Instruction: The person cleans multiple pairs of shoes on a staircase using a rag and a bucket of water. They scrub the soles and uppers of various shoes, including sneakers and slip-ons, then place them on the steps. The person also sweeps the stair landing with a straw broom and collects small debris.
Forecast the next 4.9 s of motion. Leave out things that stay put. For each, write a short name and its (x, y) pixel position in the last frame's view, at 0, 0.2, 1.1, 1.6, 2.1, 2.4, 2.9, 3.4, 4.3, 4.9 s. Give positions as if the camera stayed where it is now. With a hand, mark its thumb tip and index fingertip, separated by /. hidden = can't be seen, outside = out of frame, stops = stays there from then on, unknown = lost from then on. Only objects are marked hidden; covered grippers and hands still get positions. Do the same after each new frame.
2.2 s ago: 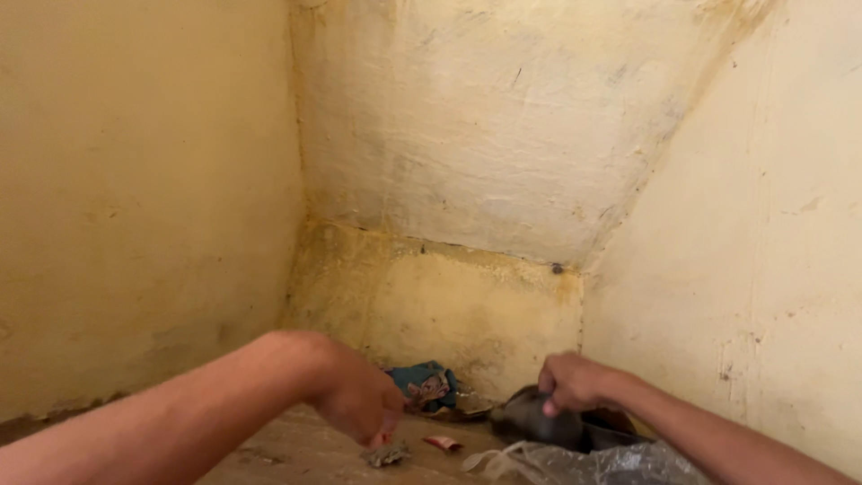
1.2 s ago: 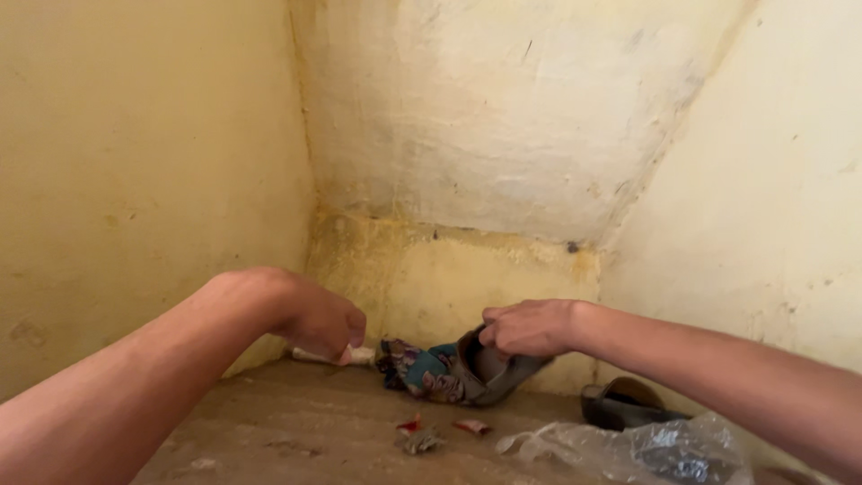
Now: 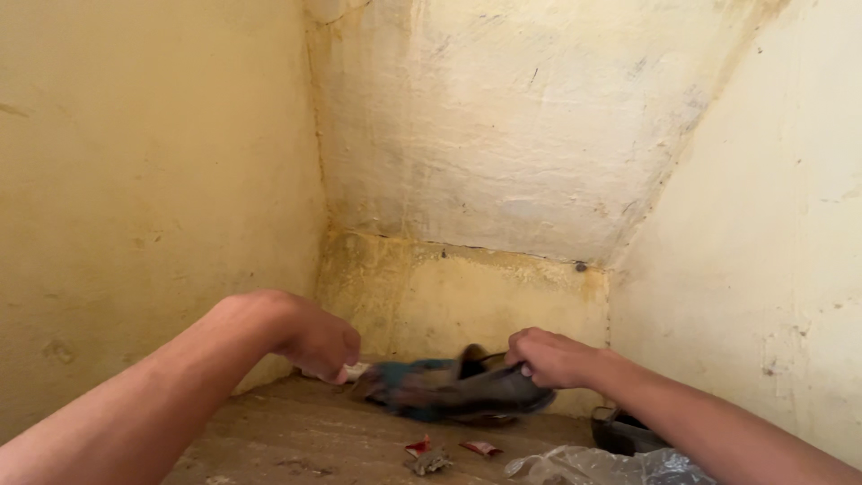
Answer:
dark grey-brown loafer: (474, 389) (445, 363) (389, 333) (511, 380) (519, 405) (462, 390) (492, 334) (467, 395) (489, 443) (489, 443)
teal floral cloth: (408, 385) (303, 394) stops
dirty foil-lined paper plate: (497, 409) (497, 409) (497, 409) (497, 409) (439, 395) (396, 397) (377, 416) (353, 420) (204, 472) outside
small red packet: (419, 446) (419, 446) (419, 446) (419, 446) (419, 446) (419, 446) (419, 446) (332, 460) outside outside
left hand: (330, 379)/(342, 367) (321, 381)/(322, 371) (315, 397)/(304, 389) (319, 404)/(305, 392) (321, 396)/(299, 390) (309, 387)/(281, 385) (288, 362)/(295, 358) (311, 453)/(317, 455) outside (44, 439)/(20, 396)
right hand: (529, 373)/(516, 371) (526, 350)/(510, 351) (473, 336)/(459, 334) (535, 374)/(531, 371) (555, 427)/(537, 423) (520, 372)/(508, 373) (536, 323)/(519, 322) (531, 369)/(522, 373) (364, 447)/(312, 394) outside

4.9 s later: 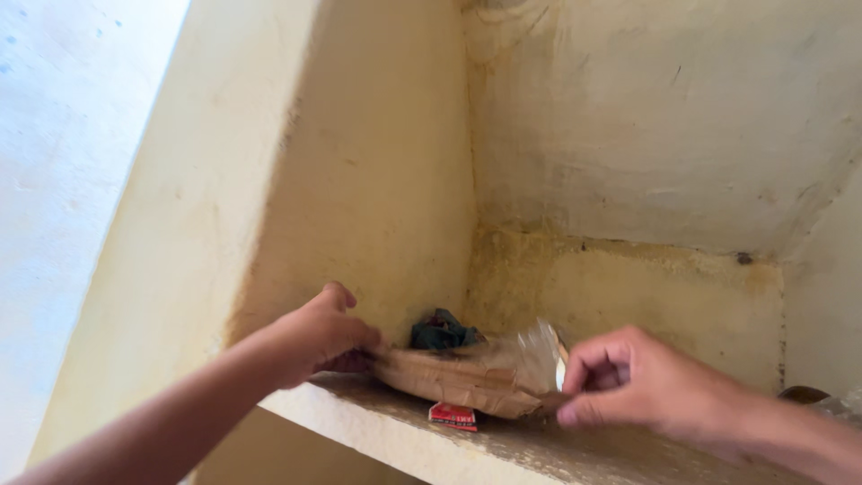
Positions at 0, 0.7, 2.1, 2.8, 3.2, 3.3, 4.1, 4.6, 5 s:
dirty foil-lined paper plate: (469, 373) outside hidden hidden hidden hidden hidden hidden hidden
left hand: (382, 325)/(357, 310) outside unknown
right hand: (558, 416)/(572, 409) outside unknown

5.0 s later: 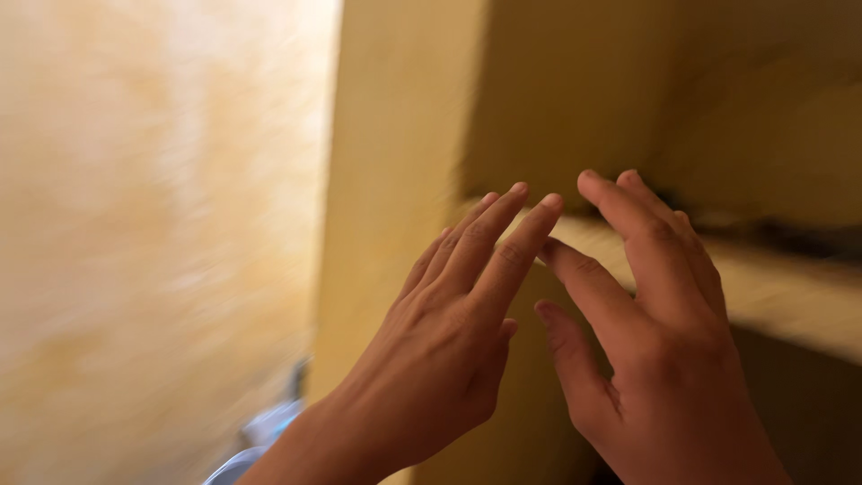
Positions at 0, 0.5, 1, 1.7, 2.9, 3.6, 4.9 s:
dark grey-brown loafer: hidden outside outside outside (812, 154) (784, 163) (778, 102)
wrapped stack of paper cups: hidden (730, 196) (730, 196) (730, 196) (730, 196) (730, 186) (761, 151)
left hand: (505, 326)/(548, 202) (716, 147)/(840, 31) (662, 96)/(711, 56) (621, 104)/(667, 57) (593, 133)/(639, 107) (595, 143)/(629, 123) (641, 166)/(692, 117)
right hand: (548, 310)/(545, 245) outside outside outside outside (825, 172)/(829, 171) outside

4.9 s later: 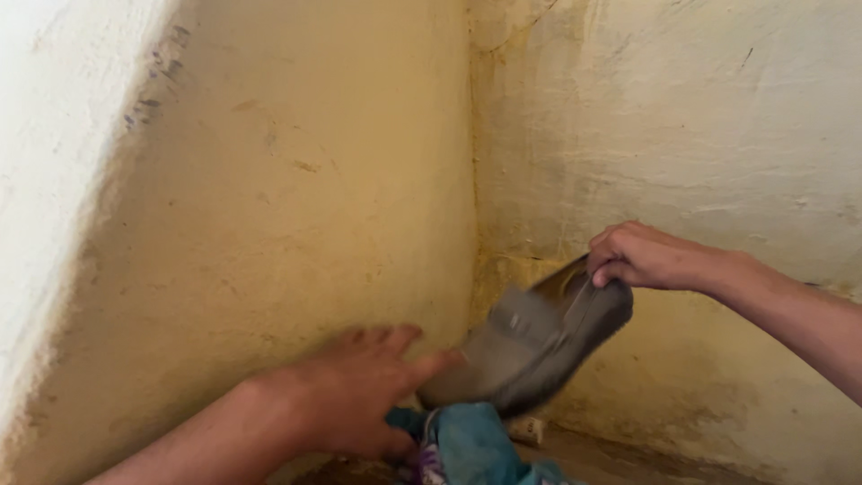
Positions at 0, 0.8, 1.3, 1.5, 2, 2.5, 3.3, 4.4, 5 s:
dark grey-brown loafer: (532, 344) (532, 372) (526, 346) (523, 389) (555, 397) (608, 355) (528, 399) outside outside
teal floral cloth: (469, 447) (456, 467) (392, 468) (390, 475) (406, 447) (416, 388) (402, 414) outside outside
wrapped stack of paper cups: (525, 430) (489, 421) (493, 426) (488, 426) (467, 437) (437, 450) (408, 472) outside outside
left hand: (399, 448)/(454, 373) outside/(437, 481) (351, 462)/(376, 440) (351, 465)/(373, 444) (368, 420)/(393, 369) (355, 363)/(389, 322) (358, 362)/(395, 316) outside outside
right hand: (596, 286)/(588, 279) (581, 322)/(574, 315) (576, 321)/(576, 318) (557, 361)/(552, 355) (603, 365)/(593, 357) (685, 298)/(677, 289) (564, 370)/(558, 364) outside/(641, 441) outside

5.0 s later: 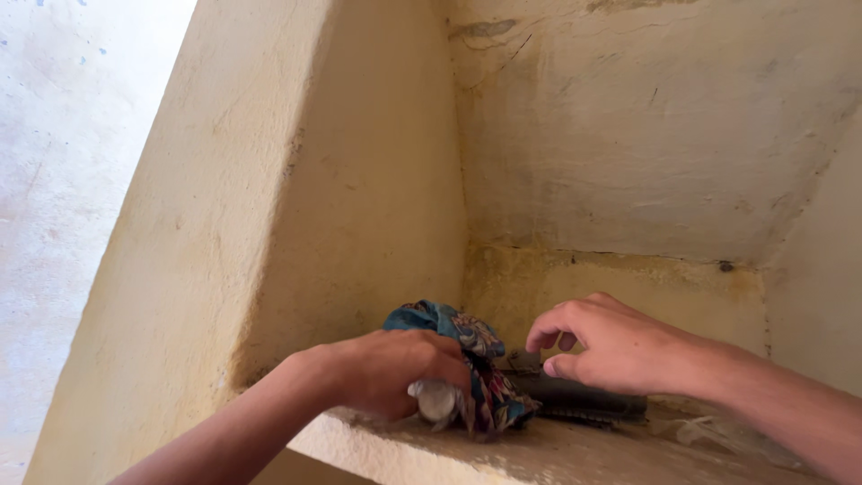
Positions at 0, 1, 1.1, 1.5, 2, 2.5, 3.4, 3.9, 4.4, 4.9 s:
teal floral cloth: (461, 361) (388, 372) (401, 360) (417, 355) (386, 371) stops
wrapped stack of paper cups: (436, 400) (425, 286) (436, 283) (507, 303) outside outside hidden hidden hidden hidden
left hand: (407, 407)/(467, 395) (402, 315)/(361, 255) (406, 347)/(361, 244) (373, 389)/(395, 351) (88, 372)/(71, 339) outside unknown
right hand: (539, 373)/(527, 347) (452, 352)/(457, 276) (457, 339)/(461, 285) (481, 286)/(493, 273) outside/(120, 402) outside unknown

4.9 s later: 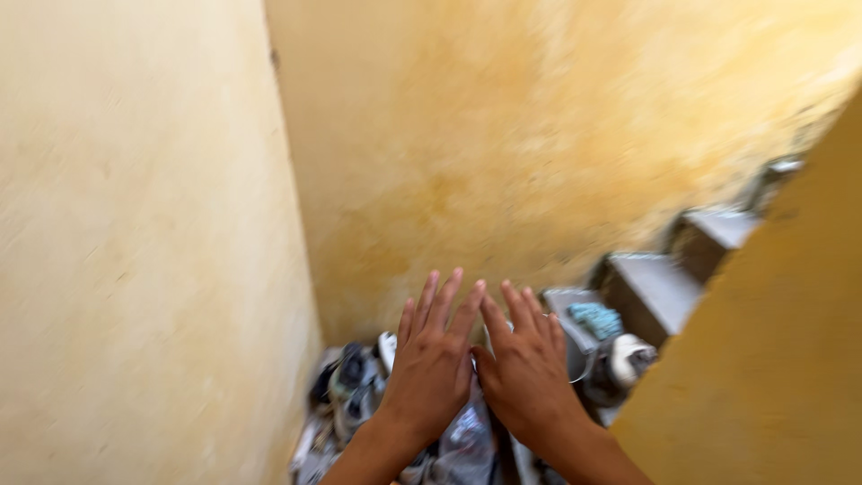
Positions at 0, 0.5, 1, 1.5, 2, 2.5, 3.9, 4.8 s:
left hand: (463, 351)/(474, 288) outside unknown
right hand: (476, 351)/(485, 292) outside unknown

